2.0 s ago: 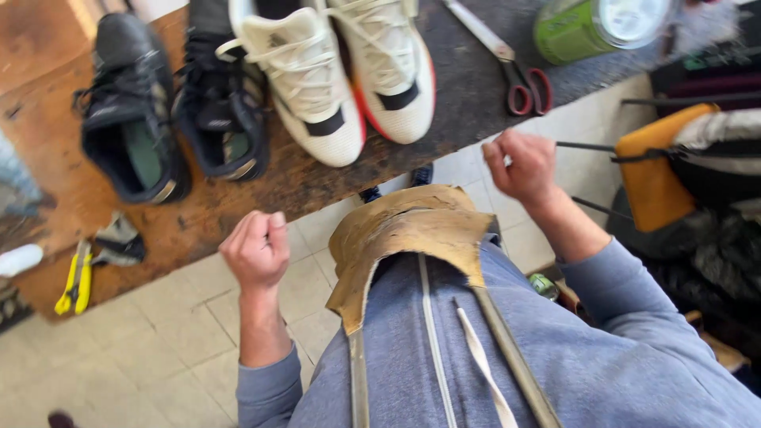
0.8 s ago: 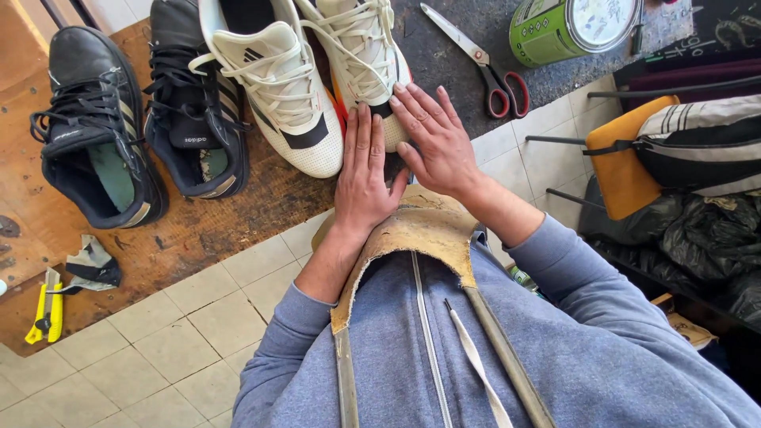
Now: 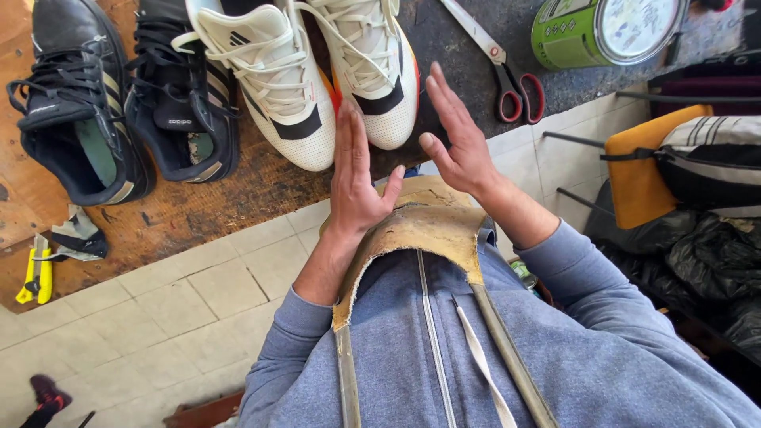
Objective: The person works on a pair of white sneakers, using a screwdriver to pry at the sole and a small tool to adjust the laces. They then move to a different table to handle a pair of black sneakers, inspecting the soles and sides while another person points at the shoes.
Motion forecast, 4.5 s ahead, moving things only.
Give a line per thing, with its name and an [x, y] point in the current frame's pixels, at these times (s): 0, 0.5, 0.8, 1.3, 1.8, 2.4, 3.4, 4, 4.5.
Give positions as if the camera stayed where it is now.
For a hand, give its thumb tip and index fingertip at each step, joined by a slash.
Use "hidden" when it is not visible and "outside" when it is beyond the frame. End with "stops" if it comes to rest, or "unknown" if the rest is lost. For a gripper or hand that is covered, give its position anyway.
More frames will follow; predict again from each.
left hand: [401, 165]/[355, 116] [393, 152]/[355, 109] [385, 148]/[354, 108] [382, 146]/[356, 107] [386, 151]/[357, 109] [403, 154]/[364, 112] [306, 173]/[268, 141] [291, 172]/[262, 137] [275, 168]/[258, 136]
right hand: [421, 137]/[425, 82] [402, 124]/[402, 71] [405, 123]/[402, 72] [413, 108]/[403, 75] [406, 119]/[401, 77] [397, 143]/[398, 83] [346, 175]/[331, 123] [328, 162]/[325, 112] [331, 159]/[326, 111]

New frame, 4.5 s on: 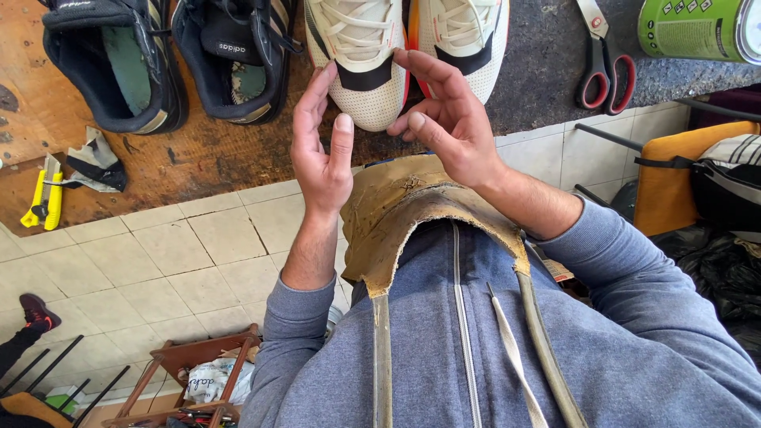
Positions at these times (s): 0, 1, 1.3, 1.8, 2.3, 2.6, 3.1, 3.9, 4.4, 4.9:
white sneaker with black toe patch and red-orange sole: [357, 39] [357, 39] [382, 17] [459, 58] [374, 69] [368, 78] [355, 66] [399, 51] stops
right hand: [411, 117]/[411, 58] [492, 100]/[475, 96] [461, 137]/[459, 111] [466, 160]/[458, 136] [447, 121]/[435, 94] [445, 129]/[430, 108] [454, 123]/[433, 118] [462, 159]/[451, 142] [449, 148]/[441, 130] [450, 146]/[440, 127]

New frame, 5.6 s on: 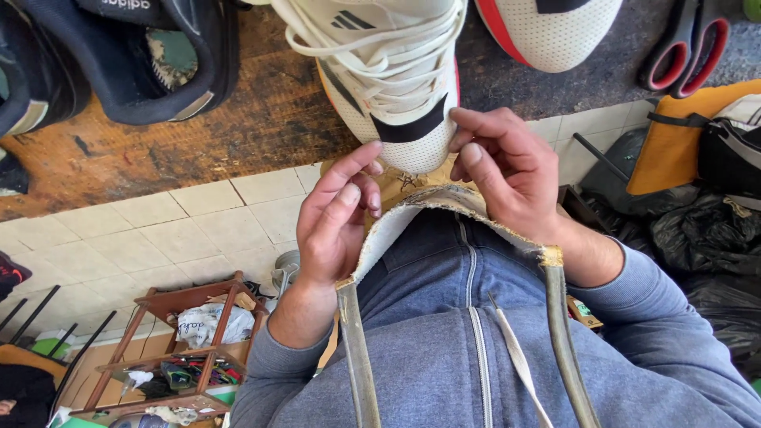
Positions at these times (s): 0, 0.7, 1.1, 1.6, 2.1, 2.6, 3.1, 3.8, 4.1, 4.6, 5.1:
left hand: [354, 195]/[371, 146] [372, 160]/[351, 113] [368, 160]/[363, 120] [354, 154]/[355, 121] [397, 206]/[393, 165] [604, 104]/[636, 71] outside outside outside outside outside
right hand: [472, 148]/[459, 115] [460, 129]/[455, 91] [459, 132]/[456, 88] [467, 128]/[461, 91] outside outside outside outside outside outside outside

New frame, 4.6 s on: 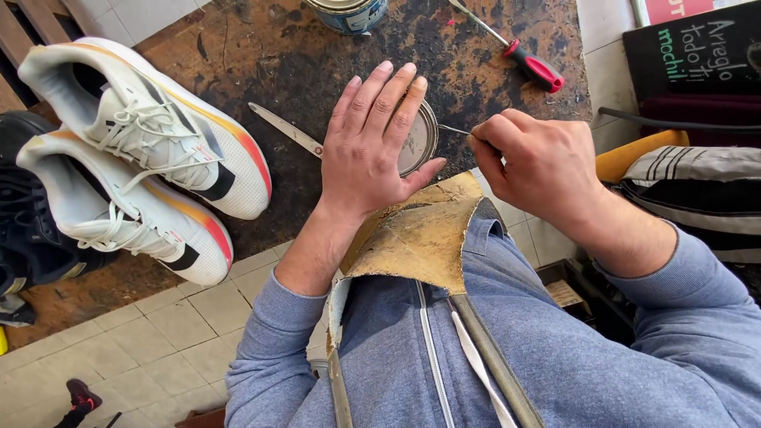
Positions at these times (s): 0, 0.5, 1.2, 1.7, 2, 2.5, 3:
small black-handled screwdriver: [473, 134] [462, 125] [499, 131] [422, 243] [354, 274] [279, 329] [332, 292]
round metal can lid: [402, 133] [399, 135] [290, 67] [292, 104] [292, 104] hidden hidden
left hand: [446, 155]/[422, 81] [446, 169]/[421, 85] [327, 71]/[282, 26] [392, 256]/[392, 245] [334, 285]/[322, 283] [255, 348]/[243, 347] [165, 347]/[166, 348]
right hand: [473, 134]/[490, 141] [462, 128]/[466, 128] [508, 143]/[499, 135] [426, 247]/[408, 237] [365, 279]/[344, 268] [288, 330]/[274, 322] [333, 302]/[331, 281]

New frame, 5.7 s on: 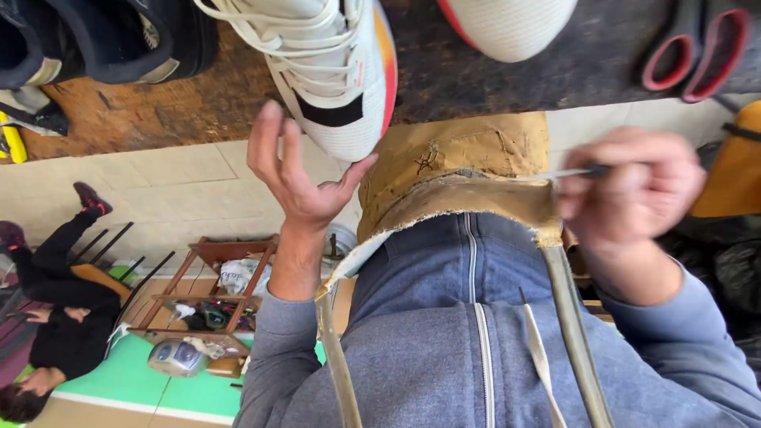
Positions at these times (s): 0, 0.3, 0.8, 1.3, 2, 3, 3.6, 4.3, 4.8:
white sneaker with black toe patch and red-orange sole: [327, 59] [318, 54] [314, 52] [309, 52] stops
small black-handled screwdriver: [585, 172] [452, 118] [430, 106] [425, 106] [420, 110] [430, 110] [427, 112] [420, 111] [447, 105]
left hand: [374, 159]/[291, 128] [385, 165]/[356, 131] [382, 154]/[363, 125] stops
right hand: [637, 162]/[609, 156] [483, 110]/[472, 108] [457, 96]/[451, 97] [450, 95]/[447, 97] [444, 102]/[441, 100] [457, 100]/[452, 101] [452, 102]/[447, 103] [445, 101]/[440, 101] [473, 94]/[468, 97]

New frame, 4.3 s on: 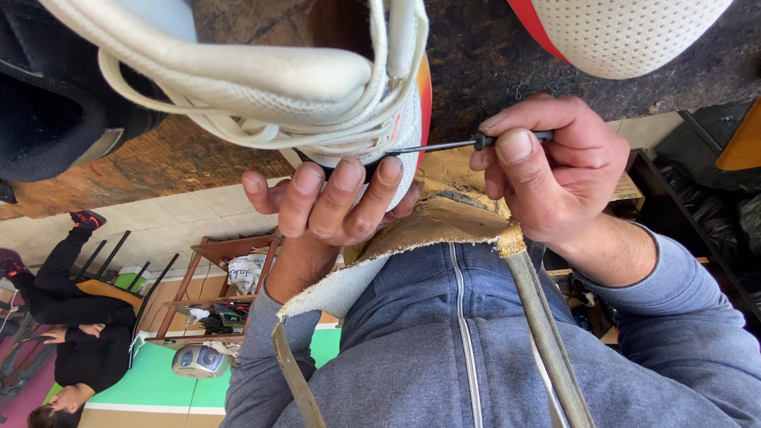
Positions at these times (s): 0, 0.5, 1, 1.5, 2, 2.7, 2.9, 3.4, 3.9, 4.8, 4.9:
white sneaker with black toe patch and red-orange sole: [315, 95] [315, 90] [314, 91] [316, 91] [319, 95] [318, 91] [315, 83] outside [338, 61] [341, 195] [341, 195]
small black-handled screwdriver: [473, 143] [512, 131] [487, 141] [484, 141] [478, 142] [499, 132] [520, 127] [524, 143] [584, 232] [620, 221] [624, 212]
left hand: [411, 191]/[391, 167] [417, 192]/[390, 166] [413, 196]/[385, 165] [413, 196]/[384, 166] [415, 195]/[387, 163] [415, 195]/[386, 159] [416, 191]/[398, 162] [412, 190]/[376, 133] [441, 223]/[427, 170] [263, 319]/[252, 285] [305, 371]/[288, 280]
right hand: [515, 131]/[499, 123] [559, 120]/[540, 115] [529, 132]/[513, 126] [525, 132]/[510, 123] [519, 133]/[503, 124] [544, 121]/[525, 115] [572, 117]/[549, 111] [550, 137]/[527, 124] [629, 233]/[616, 210] [663, 230]/[645, 211] [668, 220]/[651, 200]

